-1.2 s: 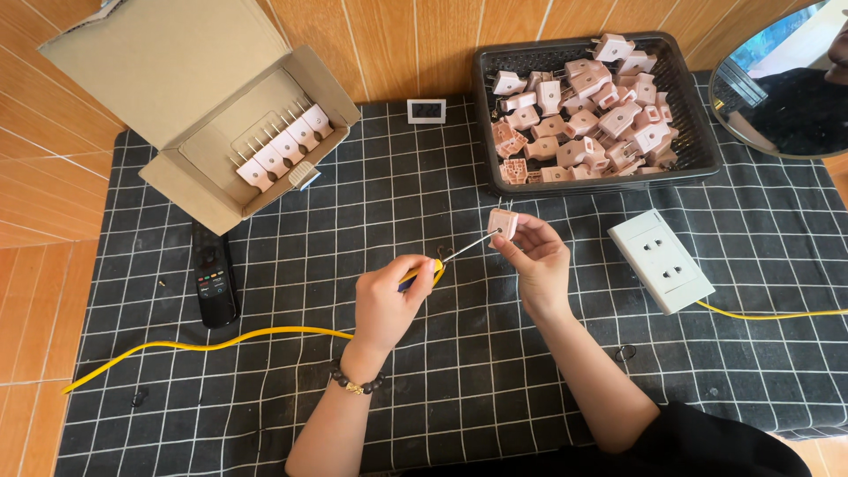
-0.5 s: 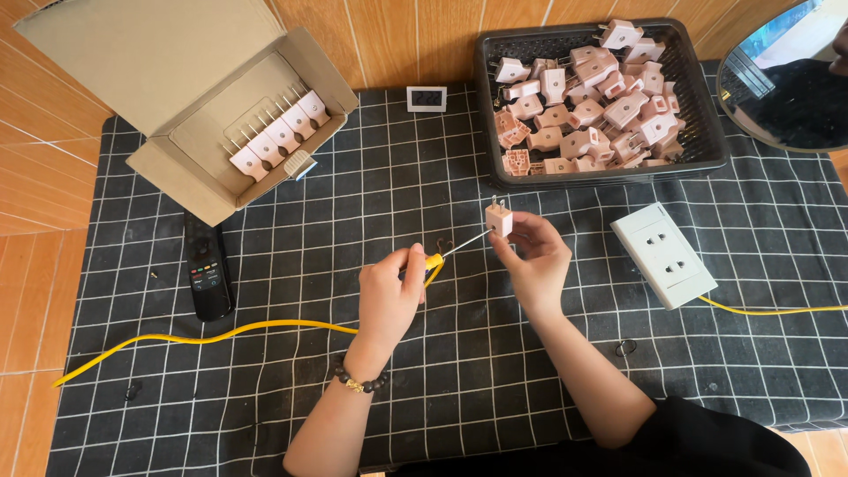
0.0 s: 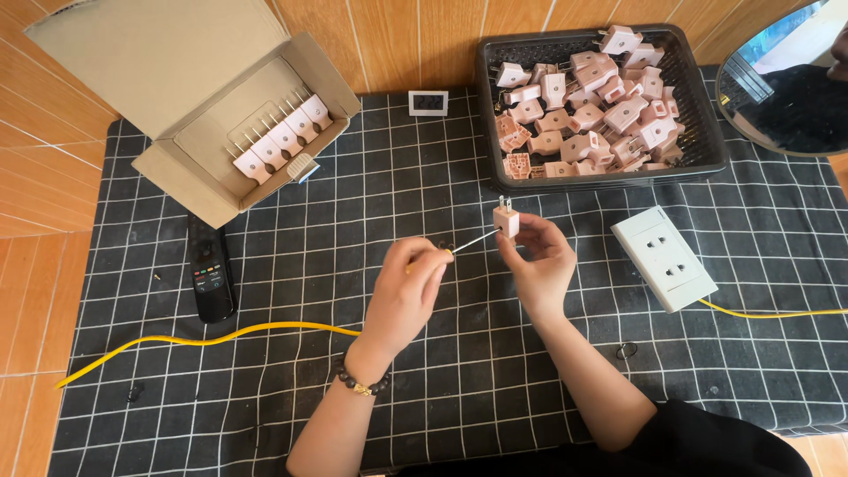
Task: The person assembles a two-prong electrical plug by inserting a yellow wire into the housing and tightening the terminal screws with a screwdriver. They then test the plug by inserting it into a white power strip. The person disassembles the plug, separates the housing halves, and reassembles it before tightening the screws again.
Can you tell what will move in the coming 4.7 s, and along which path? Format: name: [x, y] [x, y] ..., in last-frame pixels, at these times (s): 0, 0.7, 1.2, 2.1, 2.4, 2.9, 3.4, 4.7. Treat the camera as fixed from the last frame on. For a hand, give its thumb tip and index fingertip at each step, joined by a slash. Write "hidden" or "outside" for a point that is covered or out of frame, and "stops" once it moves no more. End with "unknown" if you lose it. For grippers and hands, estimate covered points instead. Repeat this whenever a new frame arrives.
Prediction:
yellow and blue screwdriver: [448, 253] [445, 256] [448, 253] [450, 255] [450, 255] [459, 259] [460, 258] [412, 245]
left hand: [441, 265]/[450, 257] [435, 261]/[413, 217] [440, 266]/[446, 233] [435, 261]/[425, 218] [437, 264]/[424, 219] [461, 278]/[449, 243] [459, 273]/[466, 259] [244, 167]/[235, 173]
right hand: [493, 238]/[514, 219] [491, 239]/[512, 219] [492, 241]/[514, 220] [494, 242]/[515, 221] [496, 241]/[518, 220] [506, 239]/[528, 221] [503, 239]/[523, 221] [450, 287]/[445, 277]

